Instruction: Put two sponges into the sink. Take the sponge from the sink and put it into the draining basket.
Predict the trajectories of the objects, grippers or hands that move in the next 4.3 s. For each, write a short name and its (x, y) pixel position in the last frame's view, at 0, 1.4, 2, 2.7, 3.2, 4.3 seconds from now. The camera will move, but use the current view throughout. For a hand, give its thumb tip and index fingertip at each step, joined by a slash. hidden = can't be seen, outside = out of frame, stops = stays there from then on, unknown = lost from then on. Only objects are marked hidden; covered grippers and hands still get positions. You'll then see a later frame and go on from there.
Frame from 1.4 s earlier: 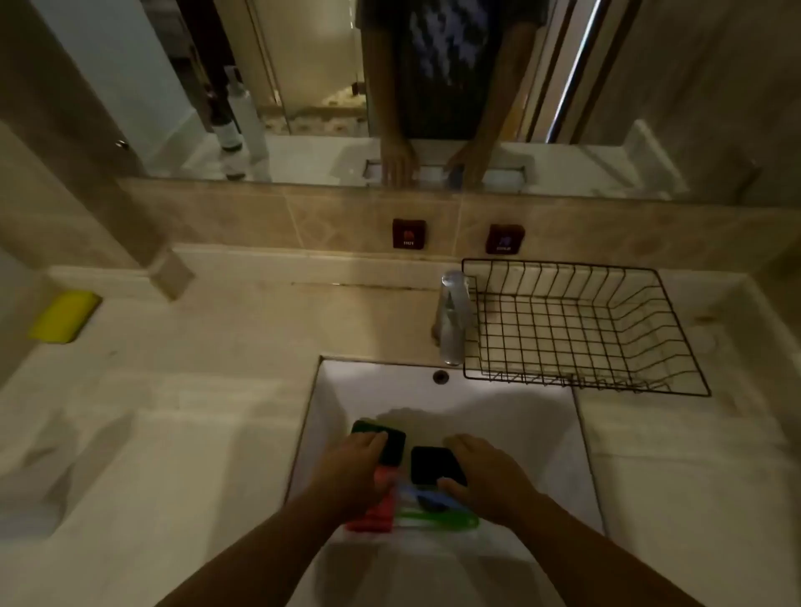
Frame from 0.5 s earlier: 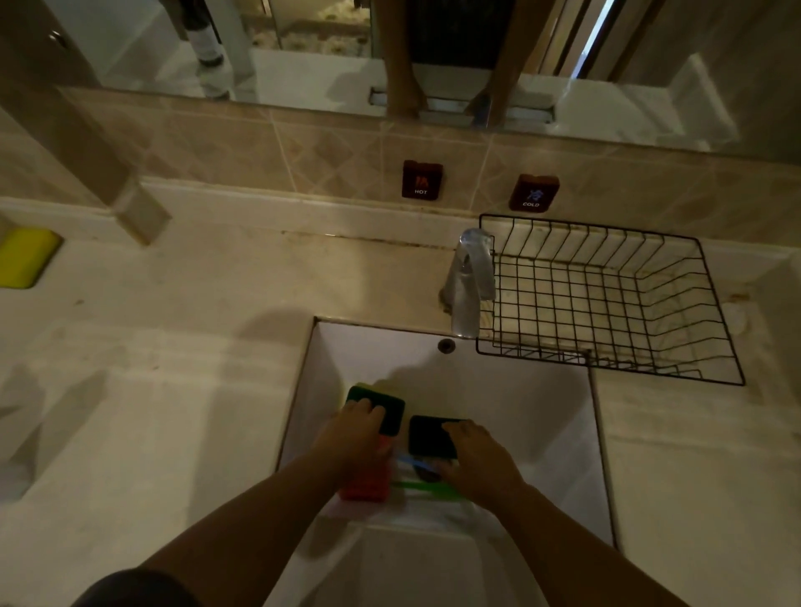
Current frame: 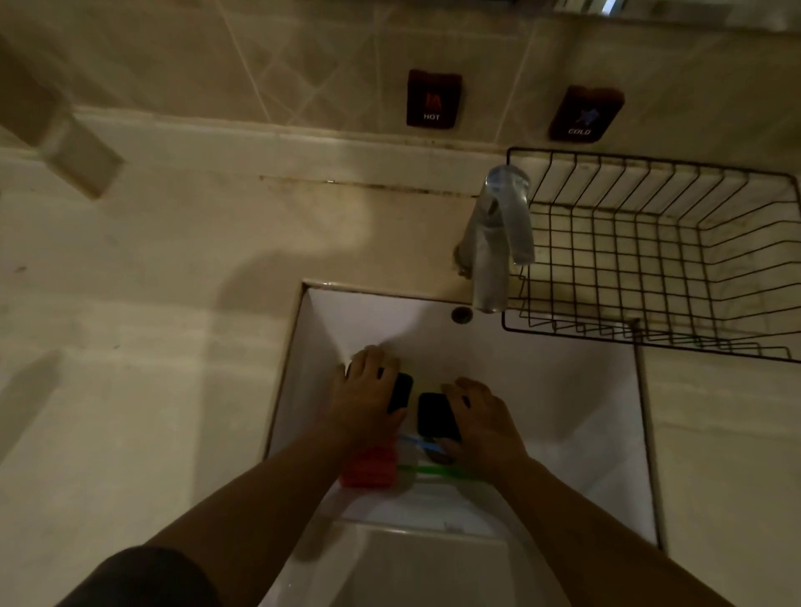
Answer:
green and yellow sponge: (383, 389) (395, 373) (393, 391) (459, 381) (621, 330) (572, 230)
green and yellow sponge: (447, 415) (460, 397) (488, 408) (567, 400) (705, 334) (635, 235)
left hand: (404, 409)/(395, 357) (414, 398)/(397, 344) (425, 420)/(400, 354) (489, 413)/(469, 335) (655, 362)/(618, 286) (582, 251)/(578, 202)
right hand: (439, 448)/(447, 394) (445, 420)/(459, 366) (474, 435)/(484, 364) (552, 423)/(558, 348) (686, 359)/(689, 291) (622, 263)/(628, 217)

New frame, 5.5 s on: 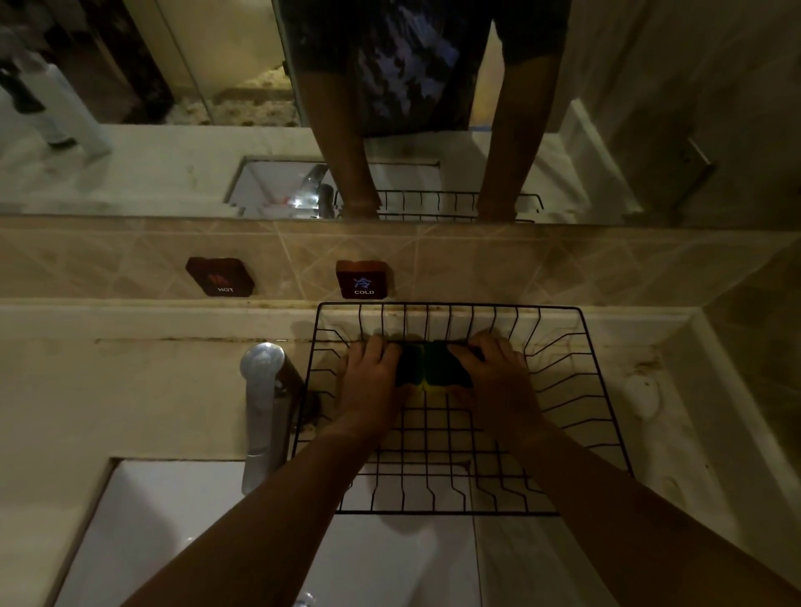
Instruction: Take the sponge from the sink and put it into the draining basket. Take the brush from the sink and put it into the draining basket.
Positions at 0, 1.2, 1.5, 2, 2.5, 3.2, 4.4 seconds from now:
left hand: (408, 388)/(399, 346) (387, 445)/(390, 397) (366, 500)/(380, 458) (329, 550)/(338, 506) outside/(249, 578) outside outside
right hand: (452, 395)/(457, 350) (435, 462)/(449, 415) (424, 512)/(434, 451) (363, 560)/(375, 518) outside/(310, 569) outside outside

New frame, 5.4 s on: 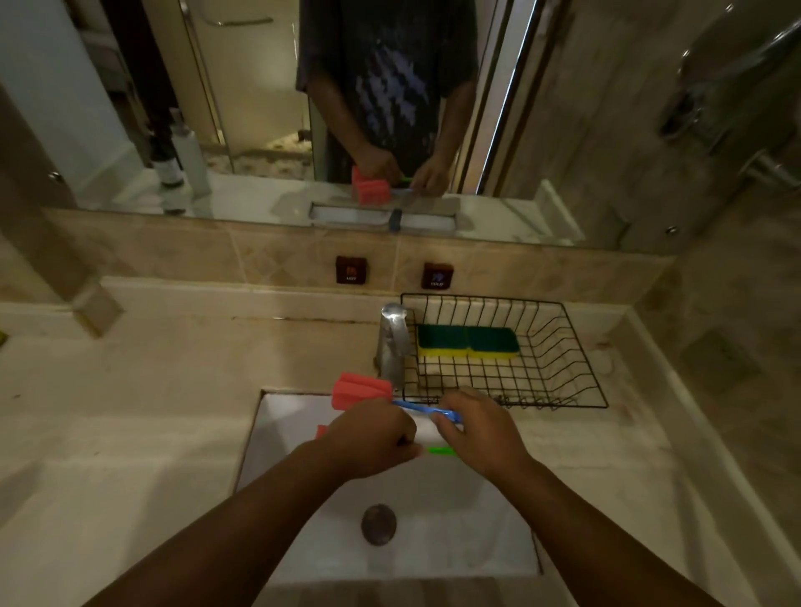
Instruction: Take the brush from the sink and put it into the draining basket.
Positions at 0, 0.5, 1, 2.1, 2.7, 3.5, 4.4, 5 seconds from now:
blue-handled red sponge brush: (398, 402) (424, 387) (475, 376) (466, 362) (459, 372) stops
green-handled red sponge brush: (387, 443) (417, 430) (477, 414) (475, 380) (471, 390) stops
left hand: (420, 445)/(410, 438) (456, 426)/(438, 426) (514, 411)/(497, 413) (496, 370)/(493, 373) (486, 382)/(481, 389) stops
right hand: (434, 413)/(438, 410) (465, 396)/(464, 393) (517, 386)/(520, 387) (504, 361)/(499, 358) (494, 365)/(491, 361) stops

